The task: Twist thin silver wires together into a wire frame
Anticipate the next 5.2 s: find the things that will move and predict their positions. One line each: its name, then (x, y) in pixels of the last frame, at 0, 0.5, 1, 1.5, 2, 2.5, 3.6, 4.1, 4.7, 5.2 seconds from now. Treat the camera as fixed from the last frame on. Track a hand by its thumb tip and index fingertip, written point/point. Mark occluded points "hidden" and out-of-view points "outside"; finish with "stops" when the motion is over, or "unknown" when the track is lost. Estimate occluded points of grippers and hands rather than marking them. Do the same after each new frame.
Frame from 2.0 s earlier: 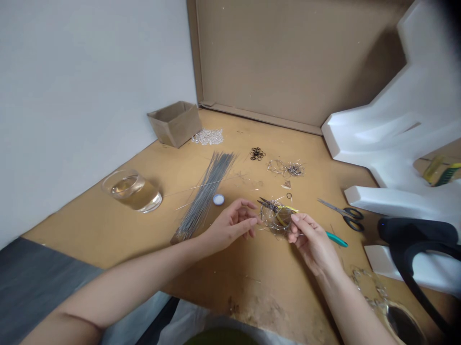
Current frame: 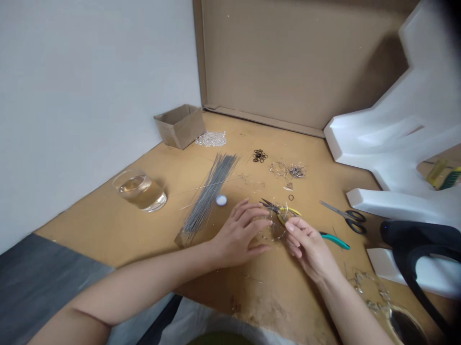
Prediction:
silver wire frame: (277, 223) (278, 224) (274, 227) (273, 228) (273, 226) (275, 221) (275, 234) (273, 232) (271, 228) (262, 223)
left hand: (267, 246)/(272, 227) (261, 220)/(261, 212) (264, 224)/(263, 218) (263, 224)/(263, 216) (263, 227)/(264, 220) (268, 221)/(265, 198) (280, 220)/(277, 226) (277, 215)/(275, 219) (276, 209)/(268, 215) (254, 203)/(248, 208)
right hand: (288, 223)/(289, 228) (297, 223)/(296, 226) (290, 225)/(291, 228) (287, 226)/(288, 230) (286, 223)/(287, 221) (289, 223)/(287, 225) (288, 228)/(288, 218) (291, 224)/(291, 219) (296, 220)/(295, 220) (299, 217)/(298, 213)

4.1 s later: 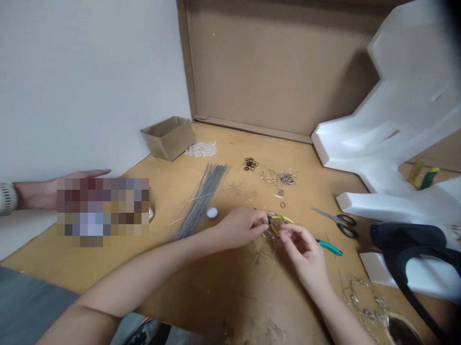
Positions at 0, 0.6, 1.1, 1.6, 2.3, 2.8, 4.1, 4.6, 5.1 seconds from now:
silver wire frame: (264, 244) (262, 240) (253, 235) (243, 238) (238, 238) (238, 240) (242, 235) (246, 238) (252, 242)
left hand: (267, 226)/(266, 230) (266, 220)/(259, 226) (243, 215)/(238, 220) (242, 219)/(238, 224) (241, 219)/(238, 223) (240, 220)/(238, 223) (242, 214)/(241, 216) (243, 215)/(244, 220) (248, 225)/(248, 224)
right hand: (282, 235)/(282, 229) (287, 230)/(287, 230) (290, 226)/(289, 222) (264, 243)/(260, 240) (248, 247)/(239, 241) (250, 242)/(245, 239) (249, 241)/(250, 241) (263, 233)/(258, 237) (276, 236)/(269, 234)

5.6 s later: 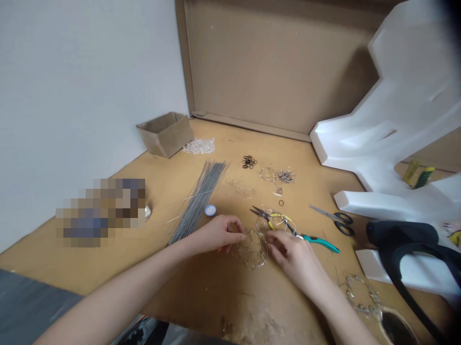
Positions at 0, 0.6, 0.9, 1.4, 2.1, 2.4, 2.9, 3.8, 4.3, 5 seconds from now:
silver wire frame: (253, 248) (252, 242) (254, 243) (249, 241) (259, 244) (264, 244) (262, 241) (260, 232) (262, 233) (265, 229)
left hand: (247, 237)/(242, 236) (241, 227)/(240, 232) (241, 228)/(240, 230) (238, 223)/(244, 223) (247, 236)/(254, 231) (263, 281)/(256, 228) (256, 246)/(260, 228) (259, 257)/(256, 224) (254, 244)/(253, 231) (264, 259)/(261, 221)
right hand: (273, 244)/(264, 237) (267, 247)/(261, 237) (278, 232)/(275, 235) (269, 242)/(264, 230) (269, 247)/(267, 228) (273, 246)/(267, 228) (274, 240)/(269, 226) (265, 244)/(267, 219) (271, 244)/(269, 221) (275, 233)/(274, 217)

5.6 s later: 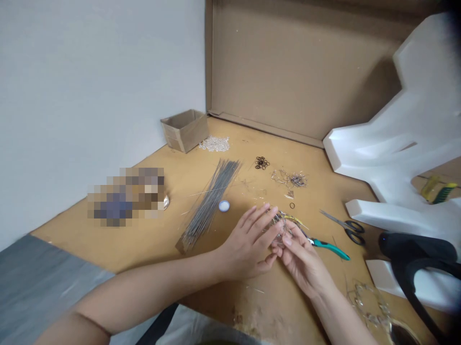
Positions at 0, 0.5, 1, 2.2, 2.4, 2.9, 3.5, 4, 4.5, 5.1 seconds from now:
silver wire frame: (280, 231) (283, 232) (285, 235) (285, 236) (284, 238) (280, 240) (274, 240) (277, 238) (269, 241) (269, 237)
left hand: (272, 253)/(284, 224) (263, 254)/(284, 227) (268, 258)/(285, 229) (266, 259)/(268, 260) (270, 258)/(274, 253) (269, 240)/(274, 228) (258, 242)/(261, 241) (271, 243)/(274, 228) (264, 256)/(270, 246) (262, 235)/(260, 237)
right hand: (285, 238)/(283, 222) (290, 240)/(286, 221) (291, 241)/(286, 222) (291, 242)/(287, 225) (286, 244)/(283, 226) (282, 247)/(279, 227) (275, 249)/(274, 231) (279, 244)/(278, 228) (281, 255)/(272, 232) (272, 254)/(271, 229)

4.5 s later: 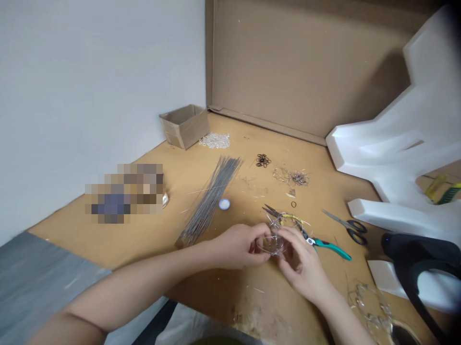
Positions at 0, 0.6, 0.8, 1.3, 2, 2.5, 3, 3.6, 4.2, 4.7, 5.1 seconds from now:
silver wire frame: (271, 241) (271, 237) (270, 237) (271, 235) (275, 241) (275, 248) (275, 242) (281, 234) (278, 242) (280, 247) (283, 266)
left hand: (266, 257)/(272, 246) (264, 235)/(262, 237) (261, 236)/(258, 237) (257, 243)/(254, 247) (264, 262)/(264, 260) (266, 257)/(271, 259) (270, 255)/(281, 237) (268, 255)/(273, 256) (270, 261)/(266, 265) (274, 269)/(267, 273) (274, 301)/(277, 295)
right hand: (282, 255)/(274, 232) (274, 254)/(273, 229) (275, 255)/(270, 232) (290, 241)/(287, 229) (281, 258)/(275, 257) (276, 259)/(278, 262) (276, 255)/(274, 252) (278, 260)/(273, 255) (280, 271)/(282, 273) (281, 272)/(287, 281) (298, 238)/(294, 243)

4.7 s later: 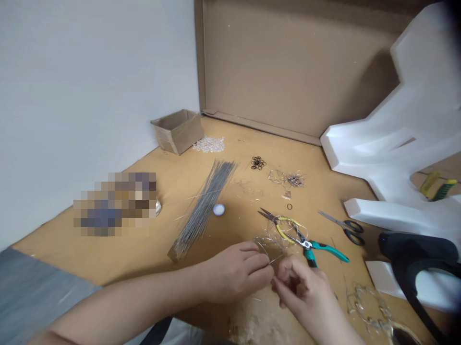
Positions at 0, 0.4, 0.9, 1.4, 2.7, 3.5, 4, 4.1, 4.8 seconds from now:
silver wire frame: (274, 253) (276, 274) (280, 273) (274, 257) (274, 258) (272, 258) (273, 259) (273, 259) (275, 262)
left hand: (267, 277)/(261, 281) (267, 313)/(271, 305) (272, 302)/(274, 301) (266, 279)/(267, 283) (268, 279)/(268, 283) (269, 280)/(270, 282) (268, 278)/(272, 281) (267, 277)/(272, 278) (266, 274)/(270, 274)
right hand: (275, 279)/(282, 290) (291, 244)/(287, 250) (281, 242)/(282, 247) (288, 242)/(282, 237) (288, 236)/(279, 237) (281, 252)/(275, 248) (282, 251)/(276, 249) (281, 250)/(275, 249) (282, 237)/(273, 234)

